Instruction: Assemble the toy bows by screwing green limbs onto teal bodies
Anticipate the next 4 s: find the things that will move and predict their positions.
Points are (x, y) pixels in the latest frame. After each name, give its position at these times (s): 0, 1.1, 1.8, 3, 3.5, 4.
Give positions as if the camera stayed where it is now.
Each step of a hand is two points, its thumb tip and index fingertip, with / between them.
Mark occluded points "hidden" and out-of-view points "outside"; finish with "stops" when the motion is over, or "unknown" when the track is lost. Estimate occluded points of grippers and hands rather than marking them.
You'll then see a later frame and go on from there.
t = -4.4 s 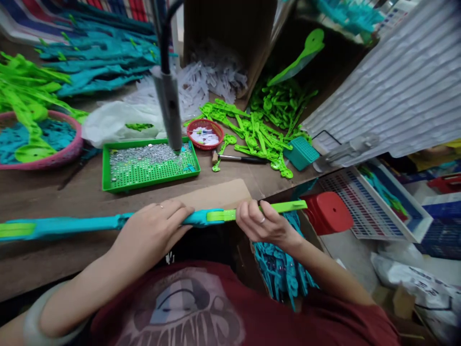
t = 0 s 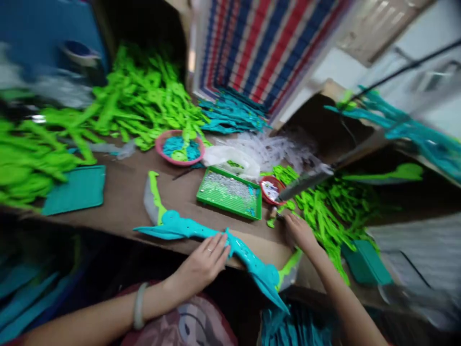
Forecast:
teal toy bow with green limbs: (228, 241) (217, 240) (224, 251) (234, 236) (241, 203) (244, 202)
small hammer with black handle: (287, 224) (170, 204) (207, 225) (314, 248) hidden hidden
left hand: (223, 261)/(230, 245) (222, 262)/(227, 246) (219, 262)/(227, 251) (241, 254)/(233, 233) unknown
right hand: (289, 221)/(287, 222) (168, 208)/(156, 197) (197, 233)/(180, 223) (323, 239)/(316, 229) (307, 230)/(303, 219) (292, 224)/(287, 213)

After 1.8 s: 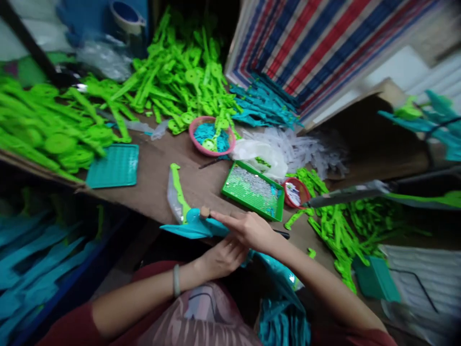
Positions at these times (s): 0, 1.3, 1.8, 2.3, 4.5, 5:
teal toy bow with green limbs: (243, 246) (257, 234) (270, 203) (278, 204) (236, 251) (214, 220)
small hammer with black handle: (241, 222) (332, 258) hidden hidden (357, 282) (357, 282)
left hand: (238, 255)/(247, 246) (264, 253)/(256, 231) unknown
right hand: (226, 226)/(210, 214) (344, 252)/(336, 240) (337, 243)/(333, 230) (322, 234)/(316, 222) (290, 258)/(286, 270) (266, 260)/(265, 272)

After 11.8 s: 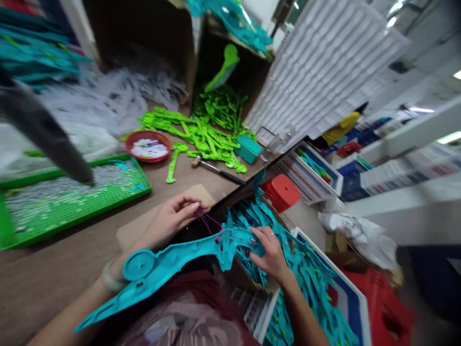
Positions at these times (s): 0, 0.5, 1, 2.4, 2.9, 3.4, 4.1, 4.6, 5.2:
teal bow body half shell: (225, 244) (144, 242) (137, 232) (124, 229) (106, 233) (110, 234) (105, 236) (108, 235) (91, 236)
grey electric screwdriver: (45, 133) (45, 133) (45, 133) (45, 133) (45, 133) (45, 133) (56, 133) (131, 175) (87, 168)
left hand: (202, 204)/(203, 203) outside outside (6, 305)/(38, 274) (95, 286)/(90, 269) (164, 223)/(152, 221) (160, 223)/(148, 217) (161, 224)/(150, 215) (143, 215)/(142, 206)
right hand: (254, 247)/(248, 227) (191, 222)/(173, 208) (187, 219)/(175, 207) (161, 181)/(158, 183) (185, 187)/(185, 188) (188, 199)/(188, 199) (61, 170)/(61, 158) (131, 195)/(134, 184) (132, 190)/(132, 173)

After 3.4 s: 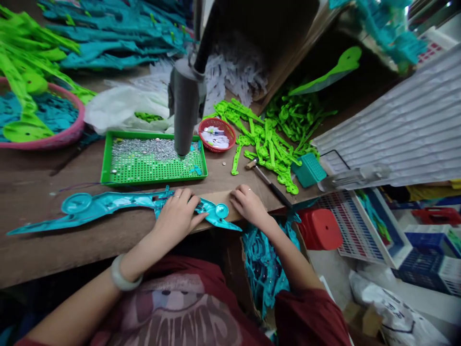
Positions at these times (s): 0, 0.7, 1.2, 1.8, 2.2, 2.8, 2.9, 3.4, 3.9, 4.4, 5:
grey electric screwdriver: (186, 104) (199, 127) (248, 181) (269, 189) (223, 146) (141, 67) stops
left hand: (205, 213)/(196, 206) (203, 213)/(196, 202) (202, 213)/(198, 201) (199, 205)/(201, 195) (188, 199)/(186, 193) (189, 209)/(191, 203) (192, 215)/(195, 208) (195, 216)/(200, 207) (196, 216)/(197, 208) (194, 214)/(196, 209) (195, 216)/(200, 207)
right hand: (231, 199)/(230, 198) (165, 145)/(165, 132) (202, 186)/(204, 174) (216, 191)/(221, 172) unknown

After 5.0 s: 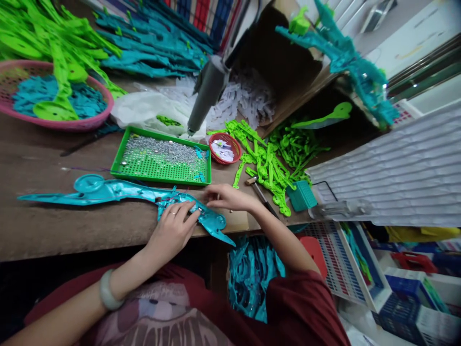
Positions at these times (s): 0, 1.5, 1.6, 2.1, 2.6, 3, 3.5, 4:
teal bow body half shell: (169, 200) (166, 204) (166, 203) (176, 205) (184, 206) (185, 200) (194, 201) (186, 215)
left hand: (192, 219)/(198, 212) (186, 224)/(194, 218) (185, 224)/(195, 219) (186, 225)/(198, 219) (104, 180)/(111, 178) (110, 192)/(117, 192) unknown
right hand: (210, 204)/(209, 200) (198, 217)/(196, 217) (199, 217)/(196, 219) (202, 220)/(200, 207) (216, 222)/(215, 209) (180, 213)/(174, 200) (212, 206)/(215, 207) (200, 206)/(204, 216)

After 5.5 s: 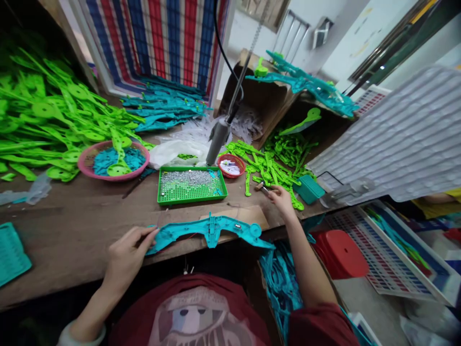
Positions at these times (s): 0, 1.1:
teal bow body half shell: (212, 228) (194, 222)
left hand: (157, 235)/(157, 233) outside
right hand: (272, 188)/(273, 188) (180, 223)/(174, 222)

